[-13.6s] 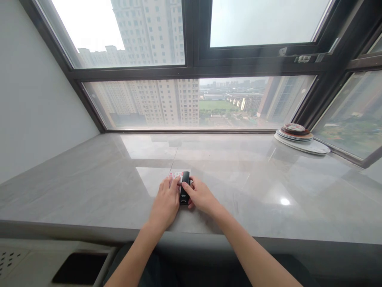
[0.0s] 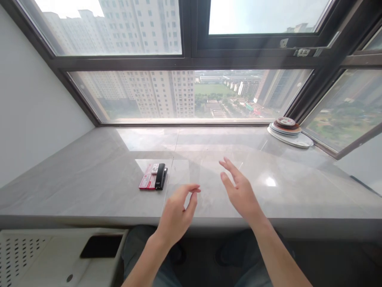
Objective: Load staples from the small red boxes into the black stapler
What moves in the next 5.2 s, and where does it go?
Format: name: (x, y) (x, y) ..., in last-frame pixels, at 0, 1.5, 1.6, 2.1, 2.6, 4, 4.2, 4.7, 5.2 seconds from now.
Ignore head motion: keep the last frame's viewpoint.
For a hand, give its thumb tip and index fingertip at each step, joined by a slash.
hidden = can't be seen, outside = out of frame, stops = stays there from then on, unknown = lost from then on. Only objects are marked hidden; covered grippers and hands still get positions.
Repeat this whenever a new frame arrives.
black stapler: (161, 176) (202, 172) (208, 176) (212, 175) (212, 175) (212, 175) (212, 175) (212, 175) (214, 179)
small red staple box: (152, 182) (152, 182) (152, 182) (154, 181) (187, 196) (211, 191) (211, 192) (207, 194) (206, 195)
silver strip of staples: hidden hidden hidden hidden hidden (213, 189) (213, 190) (208, 191) (201, 180)
left hand: (193, 195)/(196, 187) (196, 194)/(199, 180) (196, 194)/(199, 180) (163, 184)/(161, 177) (184, 202)/(188, 196) (202, 199)/(205, 184) (199, 189)/(203, 186) (195, 181)/(192, 174) (199, 187)/(197, 181)
right hand: (216, 180)/(218, 168) (201, 167)/(201, 164) (220, 164)/(217, 161) (249, 187)/(248, 181) (215, 194)/(213, 196) (219, 189)/(218, 187) (218, 197)/(216, 189) (205, 195)/(204, 191) (202, 180)/(199, 181)

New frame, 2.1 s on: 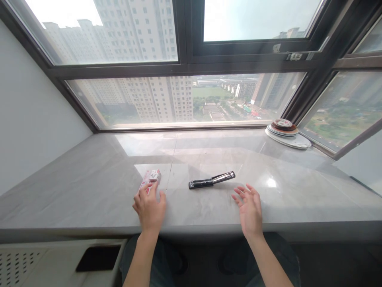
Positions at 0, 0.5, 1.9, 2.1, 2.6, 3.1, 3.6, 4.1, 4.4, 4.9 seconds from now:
small red staple box: (152, 188) (186, 203) (211, 197) (210, 198) (207, 200) stops
silver strip of staples: hidden hidden (213, 195) (212, 196) (208, 198) (200, 186) stops
left hand: (162, 191)/(159, 184) (183, 209)/(187, 203) (201, 205)/(203, 190) (198, 195)/(202, 192) (194, 188)/(191, 180) (198, 193)/(196, 187) (198, 193)/(196, 187) (194, 184)/(195, 185) (196, 186)/(195, 189) (197, 187)/(197, 185)
right hand: (248, 192)/(248, 186) (214, 200)/(212, 202) (219, 195)/(217, 192) (218, 203)/(215, 195) (204, 202)/(203, 197) (201, 186)/(198, 187) (200, 185)/(196, 188) (204, 182)/(201, 184) (205, 185)/(204, 190) (202, 180)/(204, 184)

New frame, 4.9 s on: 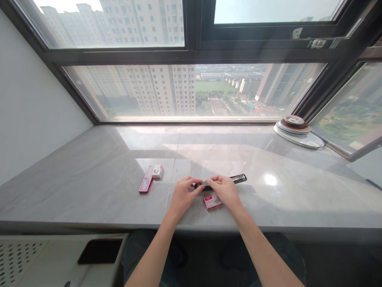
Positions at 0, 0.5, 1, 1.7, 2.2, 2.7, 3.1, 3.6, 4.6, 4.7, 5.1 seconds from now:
black stapler: (220, 183) (221, 182) (222, 183) (206, 184) (220, 178) (214, 188) stops
small red staple box: (145, 185) (145, 185) (145, 185) (145, 185) (145, 185) (145, 185) (145, 185) (195, 196) (210, 202) stops
small red staple box: (150, 172) (150, 172) (150, 172) (150, 172) (150, 172) (150, 172) (150, 172) (150, 172) (149, 190) (151, 192) (198, 193)
left hand: (204, 186)/(204, 183) (204, 187)/(204, 185) (205, 190)/(205, 185) (203, 190)/(203, 186) (205, 211)/(224, 202) (210, 207)/(212, 181) (149, 188)/(138, 179) (195, 203)/(194, 186) (148, 197)/(149, 183) (150, 201)/(150, 187) (196, 205)/(196, 187)
right hand: (209, 179)/(210, 183) (209, 182)/(211, 187) (216, 187)/(215, 193) (210, 187)/(211, 184) (220, 179)/(219, 176) (214, 190)/(212, 184) (215, 190)/(215, 184) stops

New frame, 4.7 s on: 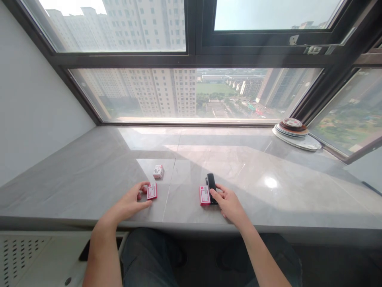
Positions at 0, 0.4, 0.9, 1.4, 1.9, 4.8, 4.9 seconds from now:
black stapler: (212, 188) (212, 188) (212, 190) (212, 190) (215, 187) (266, 173) (266, 173)
small white patterned box: (158, 171) (158, 171) (158, 171) (193, 177) (203, 178) (251, 165) (251, 165)
small red staple box: (152, 191) (197, 192) (205, 194) (205, 194) (207, 192) (260, 177) (260, 177)
left hand: (151, 200)/(151, 186) (194, 203)/(195, 186) (185, 181)/(183, 174) (195, 173)/(192, 174) (203, 176)/(201, 174) unknown

